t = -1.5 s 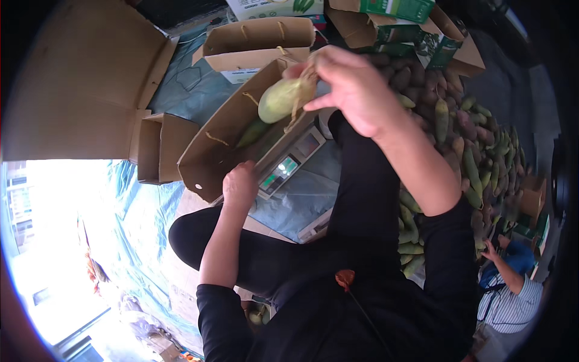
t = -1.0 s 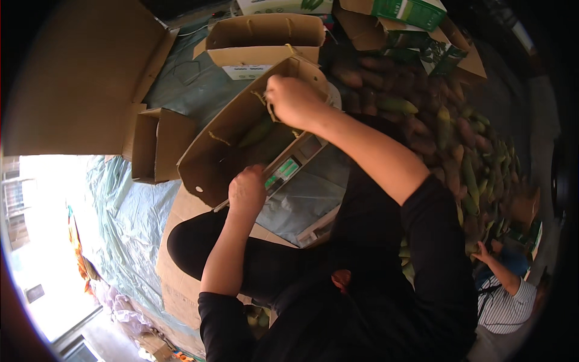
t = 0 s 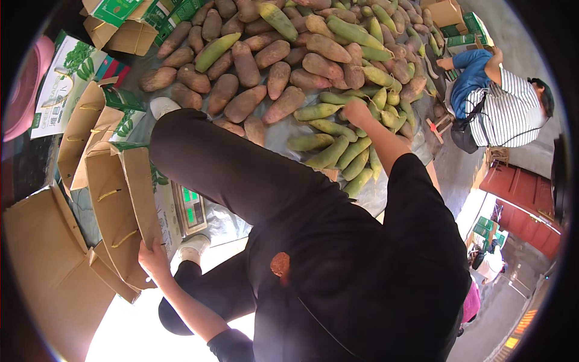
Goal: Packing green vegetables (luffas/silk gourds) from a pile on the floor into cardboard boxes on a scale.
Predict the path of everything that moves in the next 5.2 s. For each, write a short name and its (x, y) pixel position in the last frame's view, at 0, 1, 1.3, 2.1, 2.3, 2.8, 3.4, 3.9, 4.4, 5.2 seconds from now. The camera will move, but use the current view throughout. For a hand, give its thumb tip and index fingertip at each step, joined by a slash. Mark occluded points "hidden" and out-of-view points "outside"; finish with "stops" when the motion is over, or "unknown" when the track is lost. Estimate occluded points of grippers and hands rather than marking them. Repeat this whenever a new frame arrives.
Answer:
cardboard produce box with rope handles: (131, 213) (140, 199) (143, 198) (135, 211) (137, 203) (132, 208) (131, 212) (138, 196) stops
green gourd: (318, 111) (304, 102) (224, 39) (143, 214) stops
tapered green gourd: hidden hidden hidden hidden hidden hidden (332, 127) (356, 149) (248, 67) (128, 175)
left hand: (154, 240)/(148, 236) (163, 233)/(158, 233) (162, 232)/(159, 231) (159, 231)/(156, 230) (159, 233)/(155, 232) (157, 233)/(152, 230) (156, 235)/(151, 232) (163, 233)/(157, 230) (162, 232)/(163, 230) (160, 231)/(157, 234)
right hand: (346, 112)/(347, 110) (295, 103)/(299, 80) (193, 66)/(183, 25) (116, 225)/(97, 211) (199, 84)/(192, 68) (327, 131)/(330, 127) (348, 139)/(347, 124) (352, 148)/(355, 132) (266, 90)/(251, 61) (143, 125)/(130, 107)

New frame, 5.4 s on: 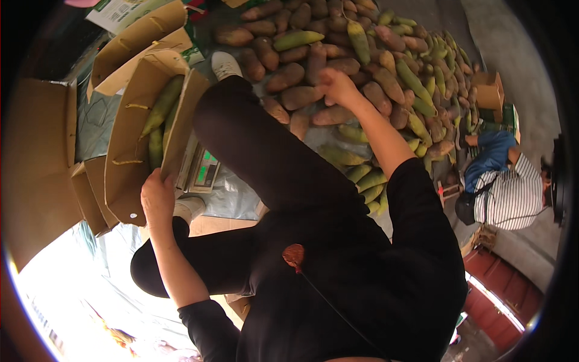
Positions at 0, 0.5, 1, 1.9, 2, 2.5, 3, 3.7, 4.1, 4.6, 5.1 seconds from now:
curved green gourd: (353, 134) (350, 132) (353, 137) (304, 29) (267, 10) (172, 124) stops
reddish-brown root vegetable: (299, 125) (299, 125) (299, 125) (299, 125) (299, 125) (299, 125) (299, 125) (304, 125) (313, 123) (259, 36) (152, 187)
left hand: (170, 176)/(164, 177) (163, 178)/(155, 170) (149, 182)/(150, 183) (177, 190)/(169, 195) (178, 190)/(170, 195) (166, 189)/(163, 192) (139, 189)/(139, 186) (132, 186)/(131, 183) (133, 182)/(132, 181) (128, 185)/(127, 183) (117, 191)/(115, 190)
right hand: (318, 87)/(320, 80) (347, 141)/(354, 133) (351, 144)/(347, 133) (326, 27)/(324, 11) (291, 4)/outside (235, 54)/(226, 40) (349, 130)/(351, 126) (298, 126)/(307, 126) (304, 130)/(309, 128) (252, 60)/(256, 29) (180, 70)/(173, 41)

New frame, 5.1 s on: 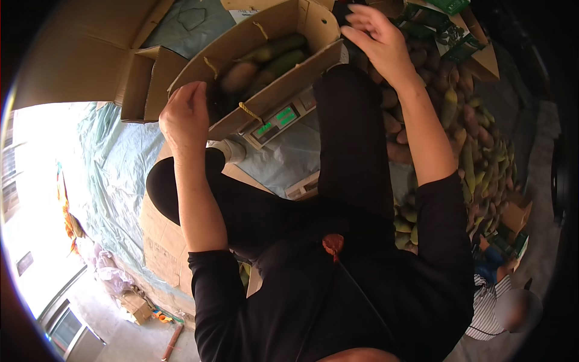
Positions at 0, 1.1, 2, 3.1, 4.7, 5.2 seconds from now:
cardboard produce box with rope handles: (258, 68) (258, 68) (259, 69) (193, 98) (202, 276) (234, 288)
left hand: (201, 86)/(198, 84) (205, 87)/(203, 86) (282, 100)/(272, 85) (191, 120)/(187, 112) (224, 252)/(219, 253) (266, 293)/(265, 294)
right hand: (345, 34)/(350, 9) (372, 165)/(374, 166) (378, 167)/(378, 164) unknown

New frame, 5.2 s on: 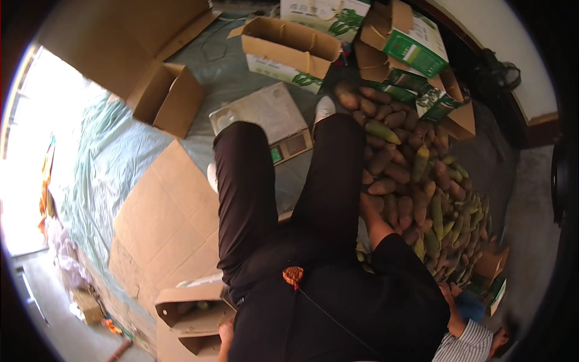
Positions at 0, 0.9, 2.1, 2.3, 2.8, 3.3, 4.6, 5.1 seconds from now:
green and white cardboard box with rope handles: (405, 36) (405, 36) (412, 42) (416, 52) (415, 75) (324, 50) (230, 78) (241, 92)
left hand: (225, 316)/(225, 317) (209, 125)/(210, 115) (265, 141)/(269, 131) (268, 138)/(271, 130) (274, 117)/(277, 112) (263, 41)/(287, 45) (218, 119)/(218, 118) (227, 135)/(227, 131)

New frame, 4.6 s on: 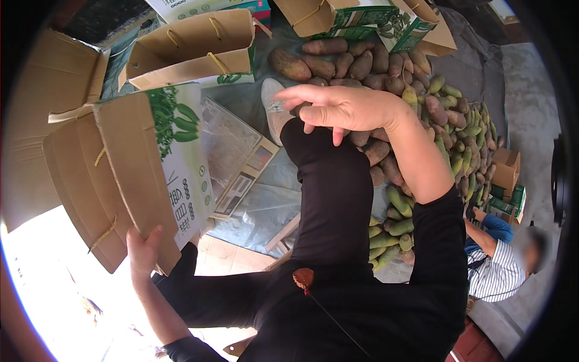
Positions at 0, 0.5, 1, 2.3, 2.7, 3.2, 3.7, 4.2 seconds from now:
green and white cardboard box with rope handles: (136, 172) (159, 172) (172, 163) (186, 159) (192, 160) (191, 168) (187, 172) (187, 164)
thick green gourd: (361, 217) (361, 217) (361, 217) (361, 217) (361, 217) (361, 217) (349, 211) (370, 198)
left hand: (157, 228)/(157, 221) (178, 232)/(176, 222) (189, 227)/(187, 217) (195, 232)/(195, 221) (195, 226)/(193, 219) (194, 219)/(190, 206) (203, 217)/(197, 205) (207, 211)/(202, 202)
right hand: (301, 115)/(279, 95) (292, 149)/(269, 119) (289, 159)/(264, 119) (346, 97)/(332, 93) (373, 135)/(371, 130) (375, 212)/(376, 209) (350, 218)/(352, 201) (363, 203)/(371, 188)

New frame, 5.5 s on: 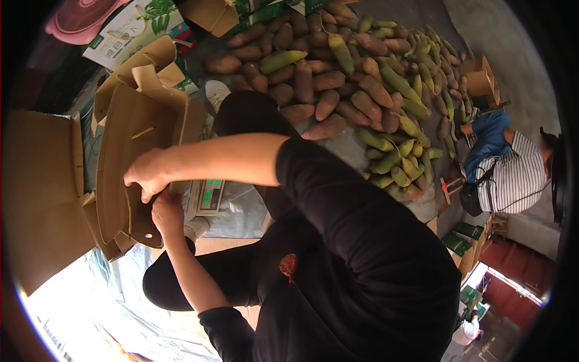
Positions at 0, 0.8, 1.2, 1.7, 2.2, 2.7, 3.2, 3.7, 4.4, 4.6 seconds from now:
light green gourd with thin root: hidden hidden hidden (374, 137) (173, 60) hidden hidden hidden hidden hidden
long green gourd: (392, 158) (392, 158) (392, 158) (392, 158) (392, 158) (392, 158) (392, 158) (357, 132) (352, 105) (340, 73)
right hand: (149, 195)/(134, 179) (395, 163)/(400, 153) (398, 159)/(400, 157) (395, 109)/(395, 116) outside (130, 163)/(122, 146) (363, 93)/(361, 92) (360, 125)/(371, 129) (349, 117)/(358, 100) (337, 87)/(345, 66)

